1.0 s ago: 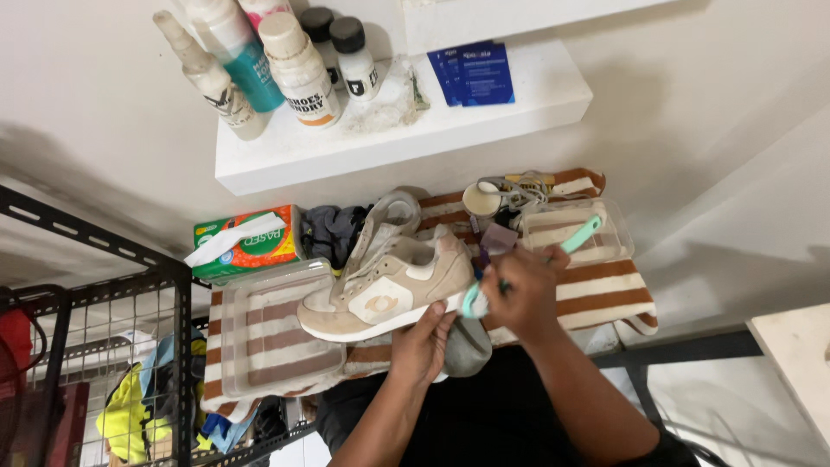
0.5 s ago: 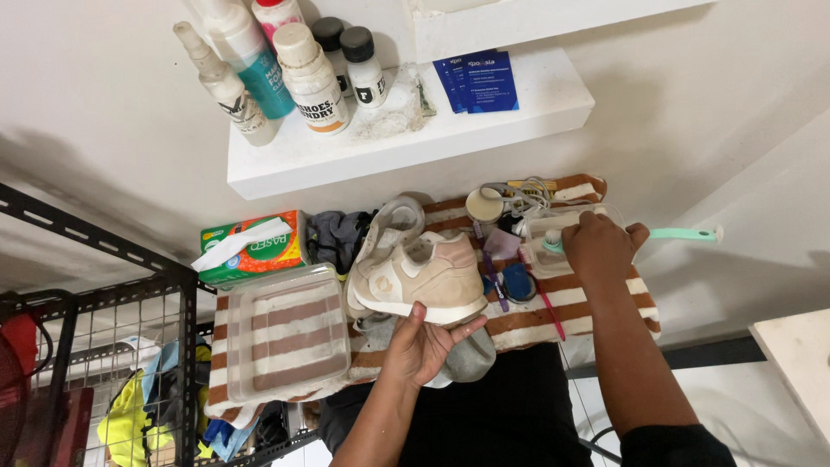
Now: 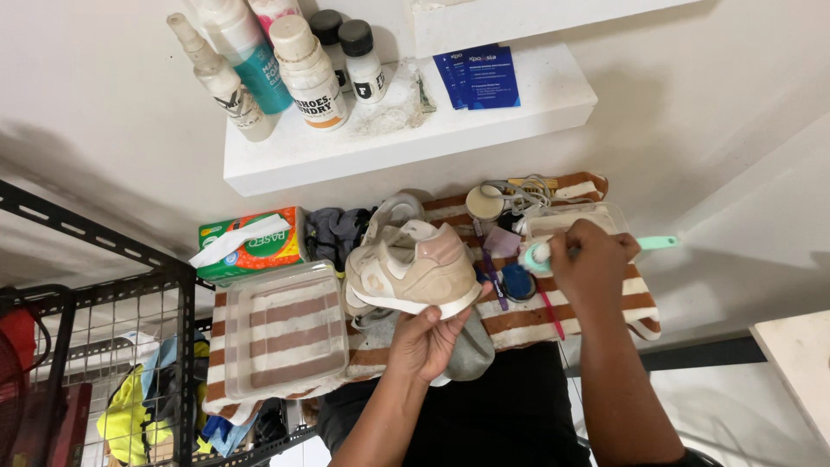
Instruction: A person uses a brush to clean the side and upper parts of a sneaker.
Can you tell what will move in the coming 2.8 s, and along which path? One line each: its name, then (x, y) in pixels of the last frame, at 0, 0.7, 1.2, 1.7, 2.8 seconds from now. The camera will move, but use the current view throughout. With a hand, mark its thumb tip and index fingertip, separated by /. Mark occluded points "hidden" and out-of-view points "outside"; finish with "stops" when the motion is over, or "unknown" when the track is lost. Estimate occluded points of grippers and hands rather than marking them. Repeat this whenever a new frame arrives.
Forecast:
beige sneaker with white sole: (412, 271) (403, 283) (397, 283) (392, 283) (409, 270)
mint green long-handled brush: (600, 248) (544, 254) (541, 247) (537, 259) (530, 275)
left hand: (446, 317)/(439, 266) (460, 321)/(450, 298) (455, 318)/(441, 286) (457, 315)/(442, 285) (459, 311)/(453, 288)
right hand: (561, 242)/(569, 260) (499, 276)/(503, 293) (505, 266)/(512, 287) (502, 271)/(510, 293) (497, 278)/(505, 305)

